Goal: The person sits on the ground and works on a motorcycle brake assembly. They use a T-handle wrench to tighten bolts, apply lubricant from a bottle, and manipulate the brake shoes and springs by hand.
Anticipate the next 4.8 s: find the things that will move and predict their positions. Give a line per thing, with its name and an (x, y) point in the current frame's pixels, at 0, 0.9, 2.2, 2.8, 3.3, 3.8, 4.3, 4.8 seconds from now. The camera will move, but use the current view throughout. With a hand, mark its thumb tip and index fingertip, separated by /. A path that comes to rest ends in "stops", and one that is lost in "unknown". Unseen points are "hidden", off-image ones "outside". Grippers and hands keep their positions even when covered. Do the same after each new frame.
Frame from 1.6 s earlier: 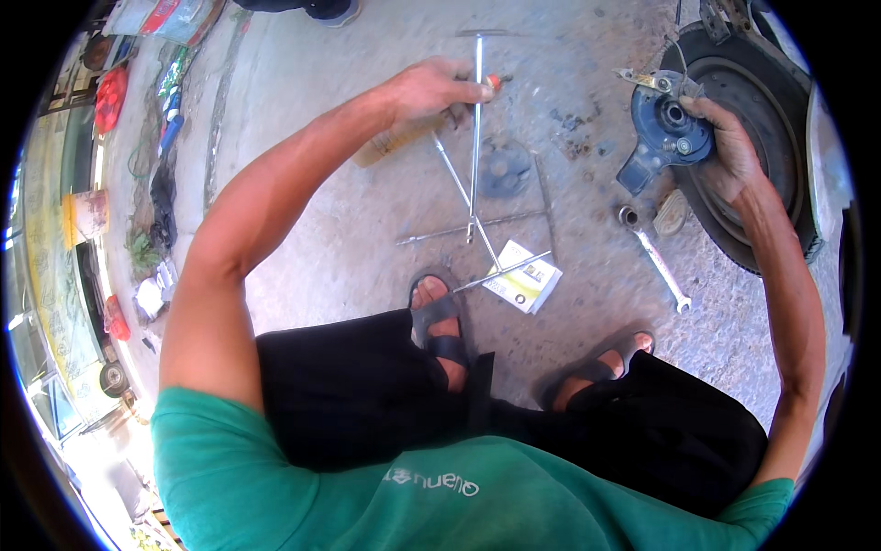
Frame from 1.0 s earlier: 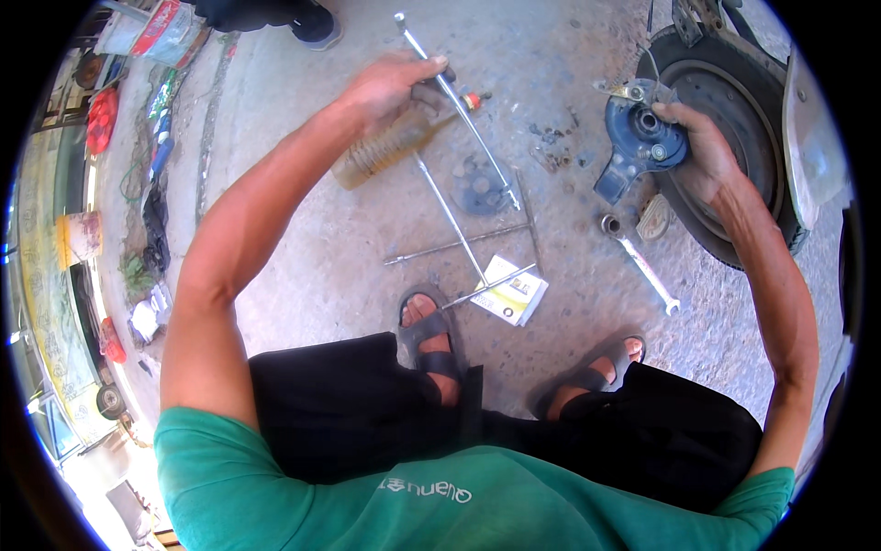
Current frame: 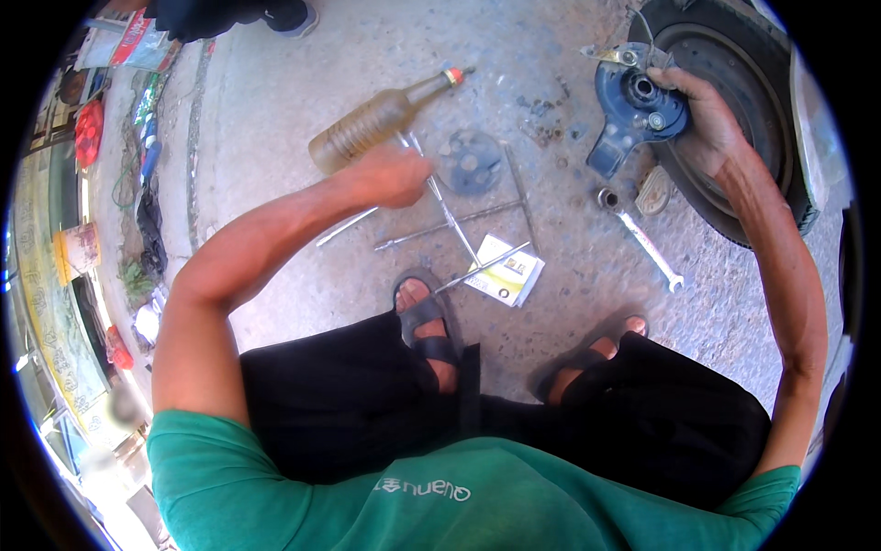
small chrome T-handle wrench: (379, 207) (379, 206) (349, 196) (359, 233) (376, 238) stops
long chrome T-handle wrench: (452, 218) (452, 218) (452, 218) (452, 218) (453, 207) (364, 82) outside outside
left hand: (420, 185)/(412, 183) (455, 168)/(456, 159) (357, 149)/(353, 146) (373, 191)/(372, 182) (450, 229)/(455, 223) outside/(372, 22) outside unknown

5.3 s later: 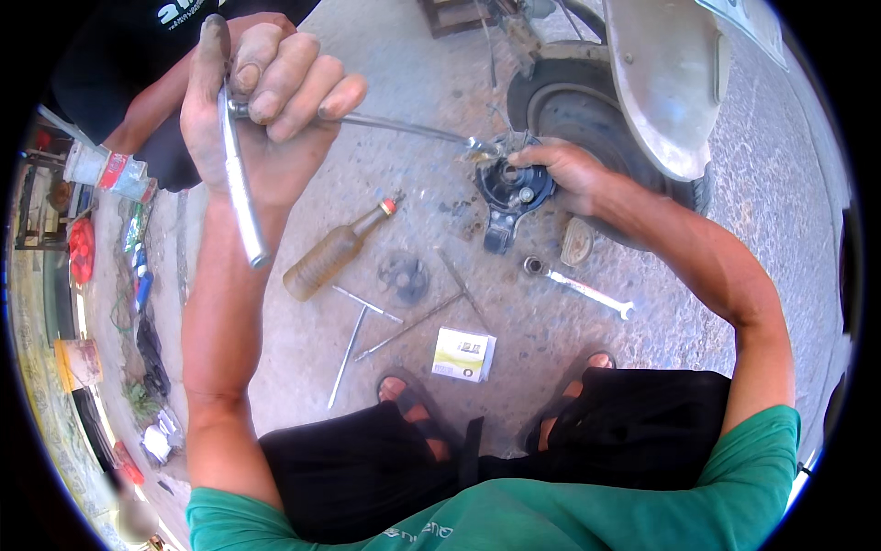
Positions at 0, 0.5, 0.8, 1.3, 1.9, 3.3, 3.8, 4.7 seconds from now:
long chrome T-handle wrench: (355, 118) (366, 114) (361, 132) (364, 159) (365, 166) (376, 144) (393, 146) (415, 160)
dark drum brake plate assembly: (512, 185) (510, 185) (512, 184) (514, 183) (516, 183) (556, 163) (574, 155) (581, 146)
left hand: (231, 17)/(230, 107) (247, 19)/(254, 96) (251, 38)/(303, 93) (309, 90)/(328, 110) (306, 111)/(324, 125) (266, 113)/(297, 126) (281, 125)/(311, 136) (319, 165)/(346, 173)
right hand: (512, 159)/(507, 163) (511, 160)/(505, 164) (510, 163)/(503, 163) (509, 165)/(503, 162) (509, 163)/(504, 162) (581, 110)/(532, 126) (583, 119)/(526, 130) (553, 128)/(538, 131)

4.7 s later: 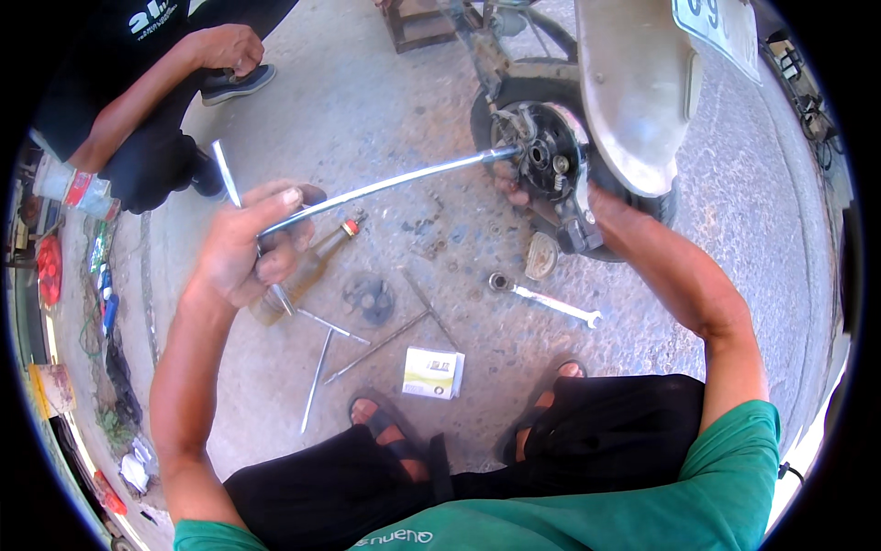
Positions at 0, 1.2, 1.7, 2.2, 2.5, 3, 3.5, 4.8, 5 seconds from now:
long chrome T-handle wrench: (385, 183) (390, 172) (377, 164) (387, 174) (390, 179) (393, 185) (391, 182) (403, 192) (401, 194)
left hand: (288, 190)/(315, 197) (286, 174)/(300, 191) (259, 164)/(286, 192) (268, 168)/(286, 194) (279, 177)/(304, 204) (314, 211)/(309, 209) (310, 205)/(305, 206) (299, 223)/(334, 223) (313, 229)/(334, 224)
right hand: (522, 146)/(507, 149) (531, 136)/(512, 146) (545, 114)/(512, 139) (527, 139)/(510, 152) (526, 140)/(506, 155) (518, 158)/(508, 167) (520, 152)/(511, 157) (526, 141)/(519, 150) (527, 136)/(520, 148)

